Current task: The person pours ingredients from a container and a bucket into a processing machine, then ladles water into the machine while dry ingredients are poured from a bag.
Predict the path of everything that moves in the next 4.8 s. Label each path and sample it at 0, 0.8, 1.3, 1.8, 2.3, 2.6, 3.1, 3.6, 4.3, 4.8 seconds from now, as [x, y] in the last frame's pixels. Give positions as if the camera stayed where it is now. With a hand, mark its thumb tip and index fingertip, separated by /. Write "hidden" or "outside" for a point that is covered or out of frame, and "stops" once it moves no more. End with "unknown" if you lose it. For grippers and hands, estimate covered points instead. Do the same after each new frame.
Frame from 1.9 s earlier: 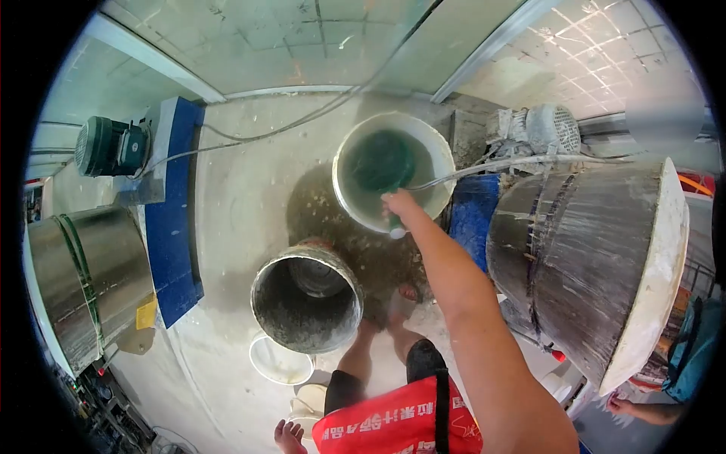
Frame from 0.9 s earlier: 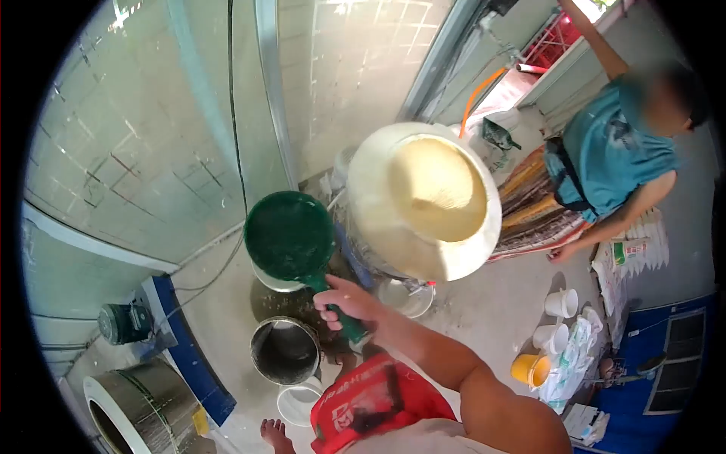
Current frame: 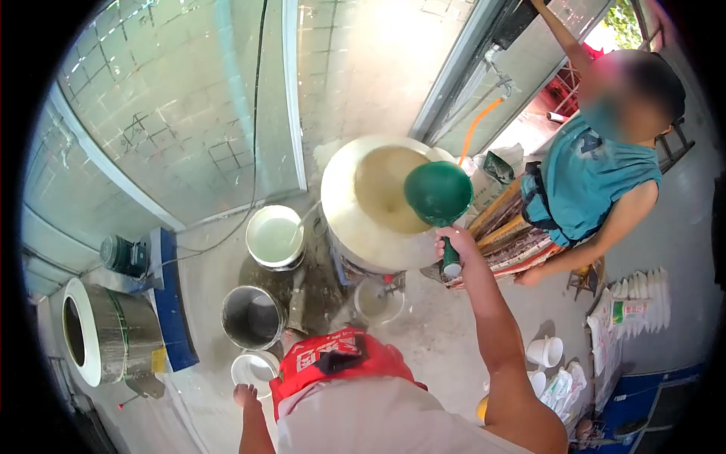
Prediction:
green plastic water ladle: [439, 197] [440, 184] [434, 182] [430, 180] [427, 177] [426, 174] [426, 172] [426, 169] [422, 167] [418, 165]
right hand: [440, 232]/[440, 231] [443, 217]/[444, 216] [438, 215]/[440, 214] [435, 213]/[437, 212] [433, 211]/[436, 209] [434, 210]/[436, 205] [435, 209]/[435, 201] [435, 206]/[436, 196] [435, 206]/[435, 194] [432, 208]/[434, 190]

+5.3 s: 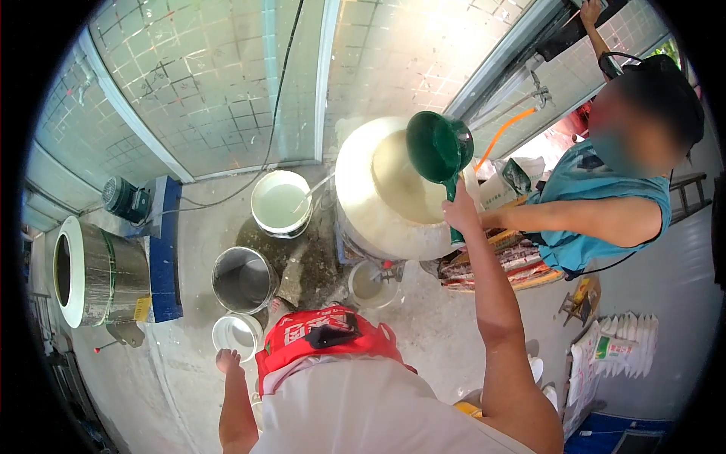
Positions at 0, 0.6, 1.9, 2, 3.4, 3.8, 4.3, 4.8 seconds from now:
green plastic water ladle: [439, 151] [456, 129] [280, 193] [280, 193] [401, 149] [451, 168] [456, 170] [457, 172]
left hand: [228, 351]/[223, 347] [228, 350]/[223, 347] [224, 357]/[222, 358] [224, 358]/[222, 360] [216, 326]/[212, 322] [228, 349]/[224, 345] stops
right hand: [450, 200]/[461, 175] [453, 190]/[466, 169] [280, 214]/[290, 202] [278, 212]/[287, 202] [401, 198]/[401, 190] [449, 201]/[452, 197] [454, 204]/[457, 202] [455, 206]/[458, 203]

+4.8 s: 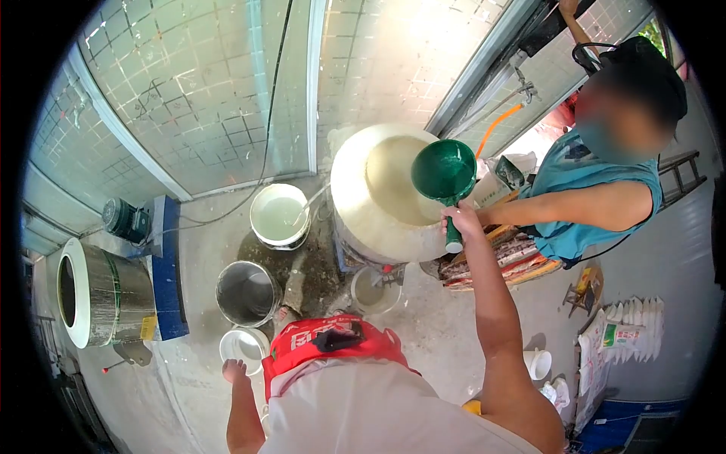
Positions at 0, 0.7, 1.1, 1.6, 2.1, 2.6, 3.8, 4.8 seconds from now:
green plastic water ladle: [445, 176] [444, 175] [444, 173] [444, 172] [447, 169] [443, 157] [282, 208] [280, 210]
left hand: [234, 361]/[229, 357] [231, 359]/[231, 357] [234, 358]/[229, 355] [236, 359]/[229, 356] [237, 359]/[231, 356] [236, 356]/[231, 354] [212, 368]/[213, 370] [209, 307]/[213, 300]
right hand: [445, 211]/[448, 207] [444, 212]/[446, 206] [443, 212]/[446, 203] [444, 213]/[448, 198] [447, 213]/[451, 198] [444, 201]/[444, 192] [275, 232]/[283, 214] [337, 268]/[337, 262]

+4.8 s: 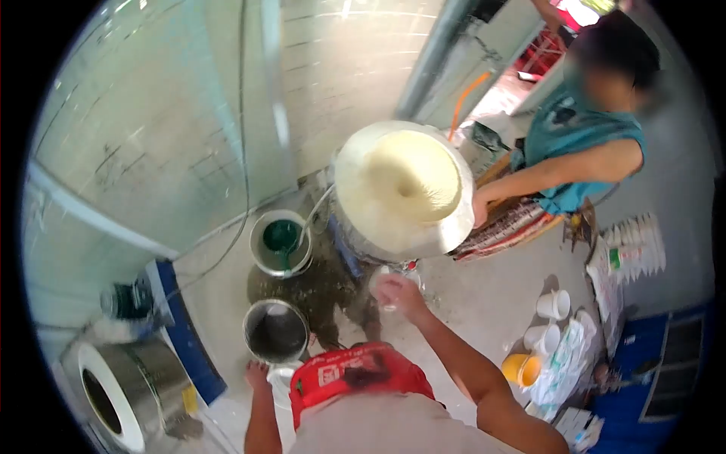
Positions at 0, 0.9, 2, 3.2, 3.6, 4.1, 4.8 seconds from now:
left hand: [252, 364]/[252, 355] [290, 415]/[287, 415] [298, 409]/[300, 409] [308, 410]/[306, 409] [307, 412]/[301, 410] [304, 401]/[303, 399] [314, 408]/[312, 406]
right hand: [384, 289]/[380, 283] [289, 263]/[289, 257] [279, 268]/[278, 262] [414, 222]/[404, 208] [415, 220]/[407, 209] [449, 180]/[442, 174] [447, 165]/[442, 163]

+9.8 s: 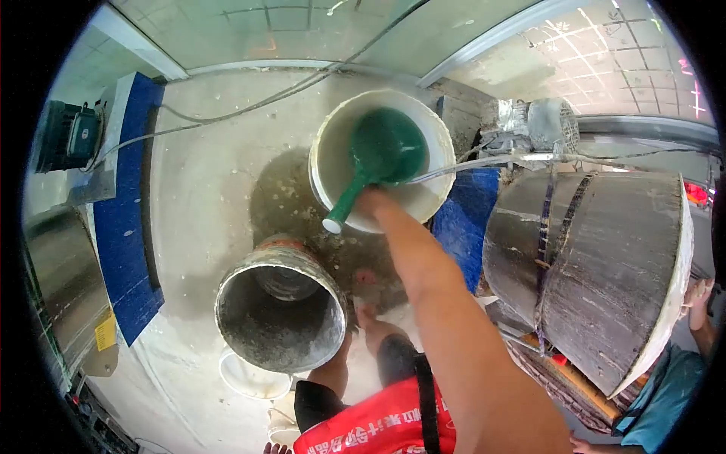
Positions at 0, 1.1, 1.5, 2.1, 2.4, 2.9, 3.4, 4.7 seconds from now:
left hand: [274, 448]/[269, 443] outside outside outside outside outside outside outside
right hand: [358, 193]/[361, 188] [447, 341]/[467, 308] outside outside outside outside outside [436, 444]/[435, 441]

